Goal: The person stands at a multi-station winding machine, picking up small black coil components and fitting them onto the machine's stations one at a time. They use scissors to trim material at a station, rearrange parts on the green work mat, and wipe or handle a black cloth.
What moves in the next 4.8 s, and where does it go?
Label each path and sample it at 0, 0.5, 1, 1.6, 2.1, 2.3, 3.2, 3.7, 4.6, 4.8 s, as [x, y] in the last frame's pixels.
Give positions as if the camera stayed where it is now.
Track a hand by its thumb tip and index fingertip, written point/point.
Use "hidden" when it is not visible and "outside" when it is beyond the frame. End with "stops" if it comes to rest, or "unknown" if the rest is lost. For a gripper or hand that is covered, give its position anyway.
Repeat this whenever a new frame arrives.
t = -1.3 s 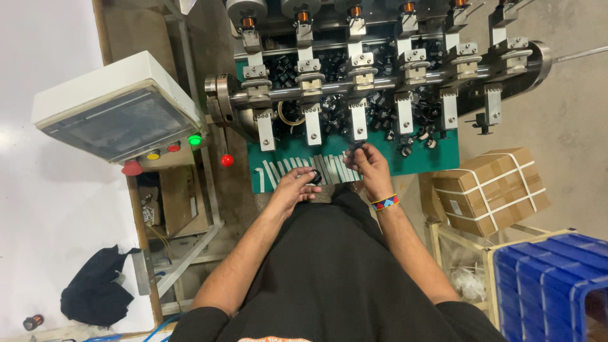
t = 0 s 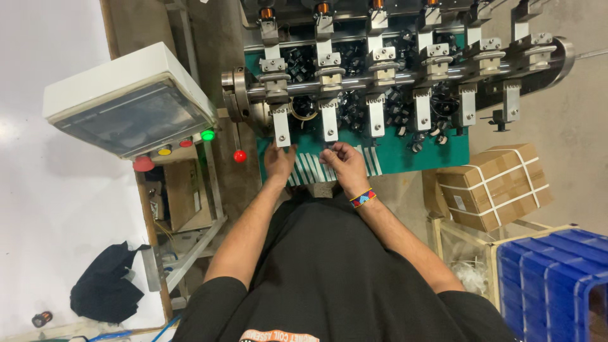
handful of taped black coils: [427, 140] [427, 140] [427, 140] [427, 140] [427, 140] [426, 143] [391, 144] [386, 147] [394, 156] [380, 168]
black plastic bobbin: [291, 150] [300, 152] [277, 164] [276, 153] [295, 150] [295, 150] [295, 150] [295, 150] hidden hidden
left hand: [291, 134]/[291, 130] [309, 143]/[300, 140] [274, 156]/[283, 152] [279, 159]/[280, 152] [281, 190]/[274, 189] [280, 212]/[274, 216] [307, 240]/[305, 241] [311, 235]/[308, 236] [310, 241]/[304, 245] [303, 247]/[299, 251]
right hand: [326, 150]/[327, 146] [319, 173]/[321, 155] [290, 167]/[286, 158] [287, 154]/[283, 154] [360, 168]/[369, 154] [416, 136]/[434, 126] [371, 160]/[372, 140] [382, 169]/[370, 150] [379, 143]/[374, 149] [369, 155]/[363, 160]

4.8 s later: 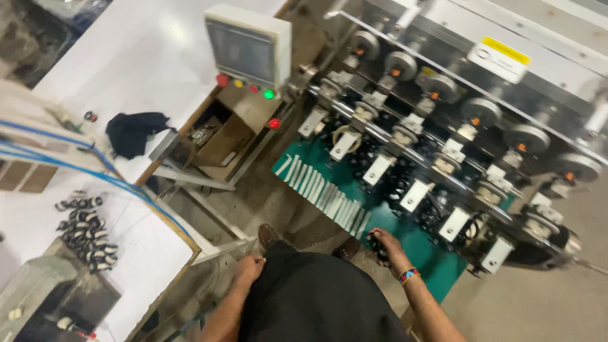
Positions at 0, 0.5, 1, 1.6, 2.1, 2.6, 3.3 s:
black cloth: [135, 132] [135, 132] [135, 132] [151, 126] [258, 191] [256, 178] [426, 234]
handful of taped black coils: [378, 248] [252, 223] [150, 241] hidden hidden hidden hidden
left hand: [270, 253]/[266, 254] [241, 254]/[240, 253] [158, 234]/[160, 230] [169, 137]/[140, 115] [253, 194]/[242, 166] [232, 162]/[243, 151] [378, 260]/[400, 226]
right hand: [378, 232]/[372, 234] [247, 234]/[247, 226] [159, 270]/[147, 252] [284, 223]/[290, 216] [273, 160]/[265, 155] [252, 192]/[243, 170] [404, 211]/[409, 211]

